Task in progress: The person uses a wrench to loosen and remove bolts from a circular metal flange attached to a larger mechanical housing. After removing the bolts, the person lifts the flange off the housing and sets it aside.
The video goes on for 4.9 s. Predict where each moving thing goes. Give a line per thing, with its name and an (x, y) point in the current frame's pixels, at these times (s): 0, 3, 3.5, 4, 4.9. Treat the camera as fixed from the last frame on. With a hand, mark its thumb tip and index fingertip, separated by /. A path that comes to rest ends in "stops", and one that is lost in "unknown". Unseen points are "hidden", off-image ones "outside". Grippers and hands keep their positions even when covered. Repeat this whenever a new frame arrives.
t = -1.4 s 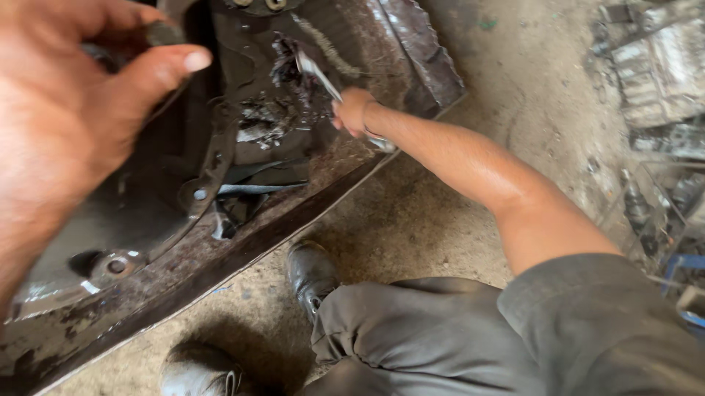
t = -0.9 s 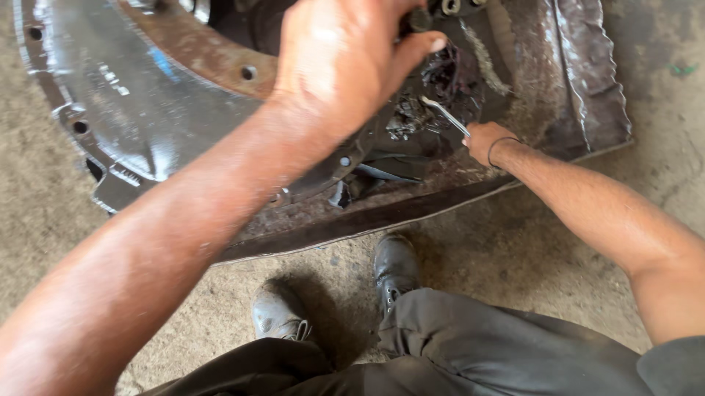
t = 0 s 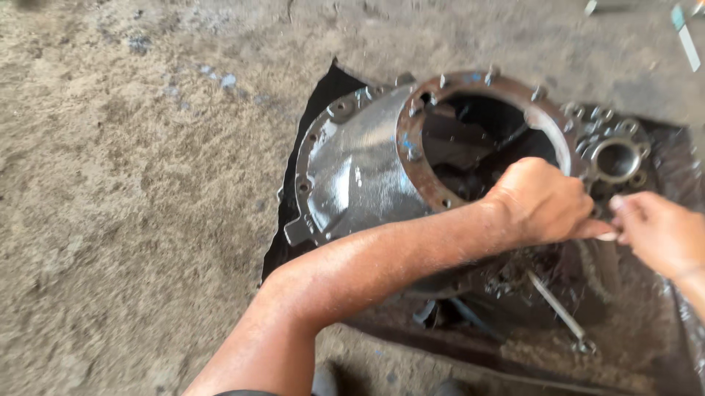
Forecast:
long silver offset ring wrench: (560, 310) (560, 310) (560, 310) (553, 304) (698, 209)
steel hex bolt: hidden hidden (590, 249) (536, 333) (536, 333)
left hand: (591, 221)/(541, 216) (455, 130)/(445, 128) unknown
right hand: (603, 208)/(602, 209) (543, 224)/(544, 212) (591, 253)/(577, 243) (526, 313)/(525, 304) (658, 208)/(658, 209)

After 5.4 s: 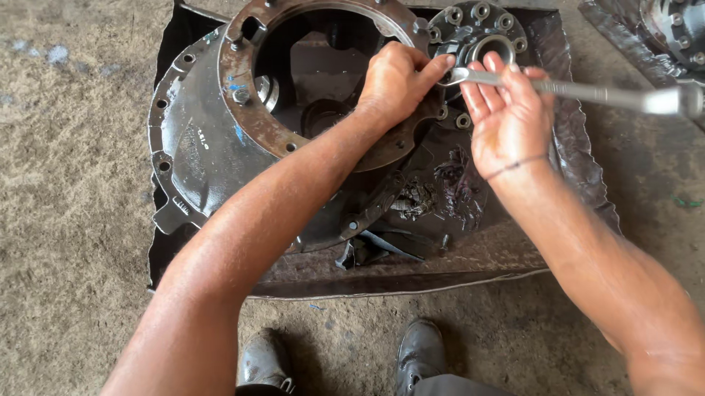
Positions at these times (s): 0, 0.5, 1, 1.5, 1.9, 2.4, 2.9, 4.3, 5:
long silver offset ring wrench: (567, 89) (556, 113) (477, 39) (356, 117) (546, 64) (335, 74) (529, 45) (321, 50) (445, 11)
left hand: (450, 59)/(423, 80) (454, 62)/(429, 77) (414, 59)/(411, 66) (400, 48)/(421, 64) (421, 71)/(421, 92) (386, 51)/(416, 69) (402, 67)/(426, 89) (362, 49)/(392, 58) (388, 67)/(421, 89)
right hand: (514, 70)/(525, 73) (552, 92)/(524, 95) outside/(459, 11) (342, 130)/(371, 111) (545, 39)/(517, 42) (311, 93)/(338, 75) (529, 28)/(522, 25) (318, 86)/(345, 70) outside/(419, 1)

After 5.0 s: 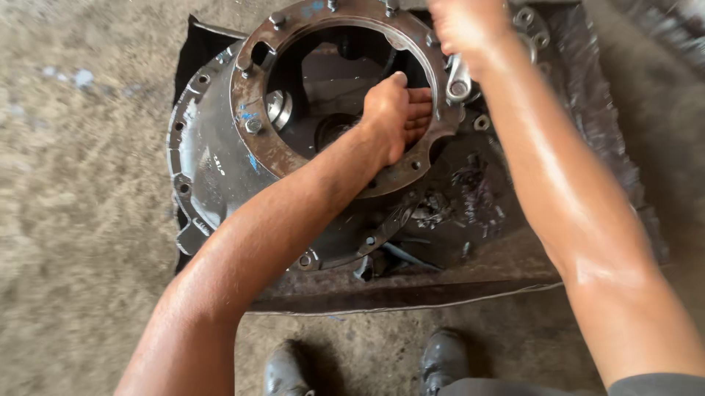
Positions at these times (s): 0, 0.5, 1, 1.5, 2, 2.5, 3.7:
long silver offset ring wrench: (460, 17) (528, 184) (353, 13) (580, 106) (328, 108) (471, 16) (513, 133)
steel hex bolt: (457, 91) (460, 89) (452, 89) (446, 89) (438, 89) (421, 88) hidden
left hand: (402, 76)/(437, 96) (382, 75)/(417, 98) (374, 72)/(402, 98) (416, 92)/(418, 99) (404, 99)/(406, 100) (413, 105)/(395, 80) (440, 77)/(436, 61)
right hand: outside/(433, 6) (494, 156)/(498, 144) (336, 26)/(346, 27) (563, 90)/(531, 81) (323, 115)/(348, 99) outside (501, 128)/(503, 151)

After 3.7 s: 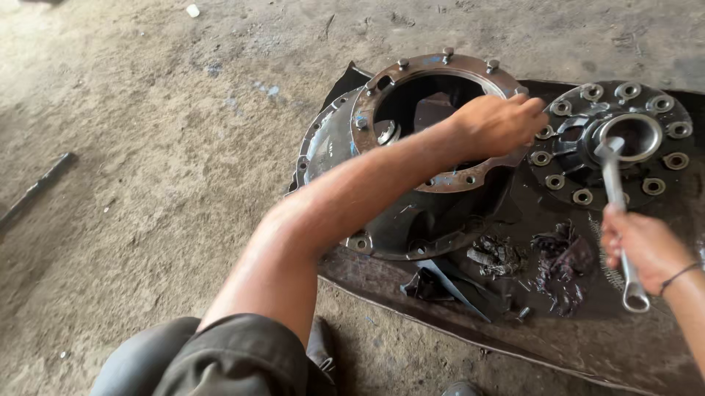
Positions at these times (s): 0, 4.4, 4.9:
long silver offset ring wrench: (617, 215) (586, 341) (586, 343)
right hand: (603, 206)/(601, 230) (581, 349)/(592, 352) (582, 351)/(593, 354)

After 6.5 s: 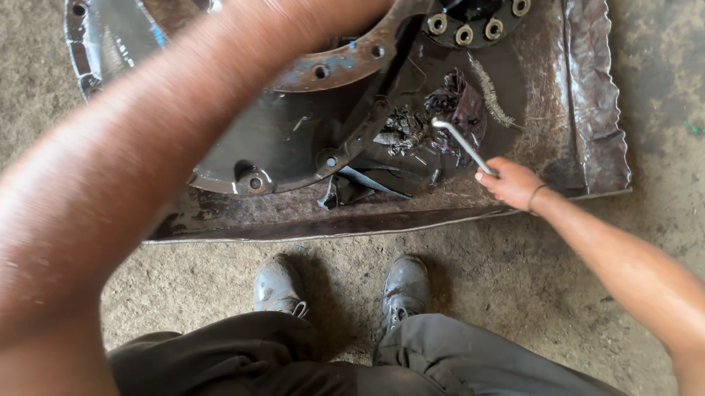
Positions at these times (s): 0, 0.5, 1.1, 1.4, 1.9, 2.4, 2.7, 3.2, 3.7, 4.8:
long silver offset ring wrench: (476, 157) outside outside outside outside outside outside outside (526, 15) outside
right hand: (474, 173)/(479, 172) outside outside outside outside outside (226, 29)/(272, 0) (597, 60)/(631, 28) (567, 72)/(547, 84) outside

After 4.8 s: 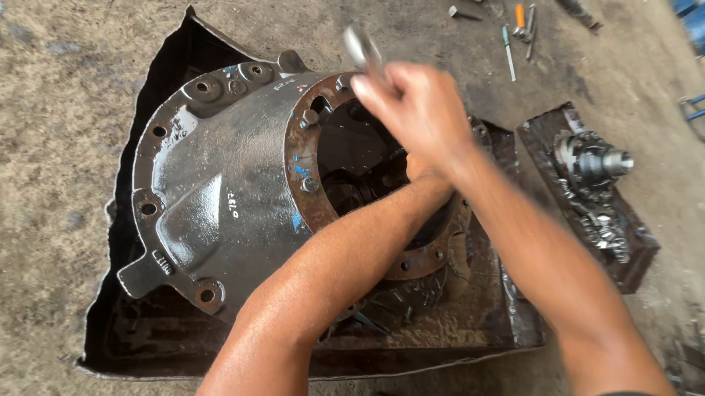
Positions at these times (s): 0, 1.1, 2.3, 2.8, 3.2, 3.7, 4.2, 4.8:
long silver offset ring wrench: (402, 99) (470, 206) (488, 94) (527, 154) (521, 172) (523, 172) (394, 109) (535, 214)
right hand: (361, 91)/(382, 106) (431, 194)/(444, 195) (482, 57)/(480, 61) (527, 137)/(521, 138) (528, 159)/(516, 152) (528, 150)/(515, 141) (389, 113)/(426, 125) (534, 200)/(530, 191)

